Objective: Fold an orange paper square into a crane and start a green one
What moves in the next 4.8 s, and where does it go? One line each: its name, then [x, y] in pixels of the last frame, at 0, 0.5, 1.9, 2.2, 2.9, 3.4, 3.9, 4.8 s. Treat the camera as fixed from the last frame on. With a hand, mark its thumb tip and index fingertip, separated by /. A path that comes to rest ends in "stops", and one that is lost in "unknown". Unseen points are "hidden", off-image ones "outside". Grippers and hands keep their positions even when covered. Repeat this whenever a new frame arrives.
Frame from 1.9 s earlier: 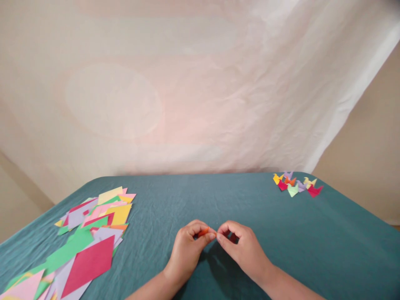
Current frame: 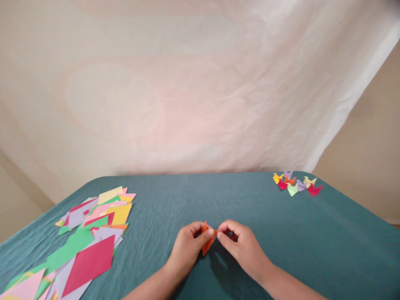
orange paper crane: [208, 239] [211, 241] [215, 230] [213, 229] [213, 229] [213, 230] [213, 231] [212, 227]
left hand: [215, 230]/[214, 239] [215, 233]/[213, 242] [214, 229]/[214, 232] [211, 229]/[214, 228] [211, 226]/[209, 231] [213, 226]/[208, 233] [214, 228]/[211, 231] [217, 233]/[220, 232]
right hand: [220, 233]/[219, 241] [220, 231]/[219, 239] [220, 227]/[223, 228] [218, 228]/[215, 229] [217, 227]/[215, 232] [216, 227]/[218, 234] [217, 227]/[221, 229] [218, 236]/[215, 237]

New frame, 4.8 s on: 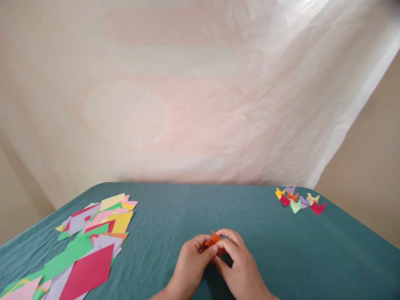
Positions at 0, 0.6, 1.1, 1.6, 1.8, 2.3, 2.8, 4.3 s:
orange paper crane: [214, 241] [217, 243] [216, 241] [215, 237] [215, 237] [215, 237] [216, 238] [220, 253]
left hand: [220, 247]/[222, 246] [214, 244]/[211, 238] [212, 242]/[215, 241] [213, 237]/[213, 243] [214, 239]/[212, 242] [216, 242]/[211, 247] [217, 243]/[214, 243] [215, 250]/[222, 251]
right hand: [220, 251]/[217, 252] [221, 241]/[225, 249] [219, 246]/[216, 245] [219, 241]/[218, 244] [220, 241]/[219, 247] [220, 240]/[222, 248] [220, 243]/[222, 237] [225, 250]/[222, 249]

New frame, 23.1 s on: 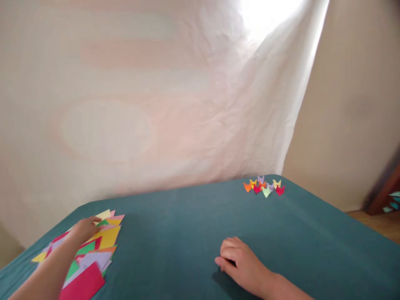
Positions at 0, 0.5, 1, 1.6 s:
green paper square: [103, 223] [96, 226] [88, 231] [90, 230]
right hand: [216, 257]/[222, 270] [218, 262]/[224, 277] [217, 267]/[223, 280] [215, 262]/[223, 276]

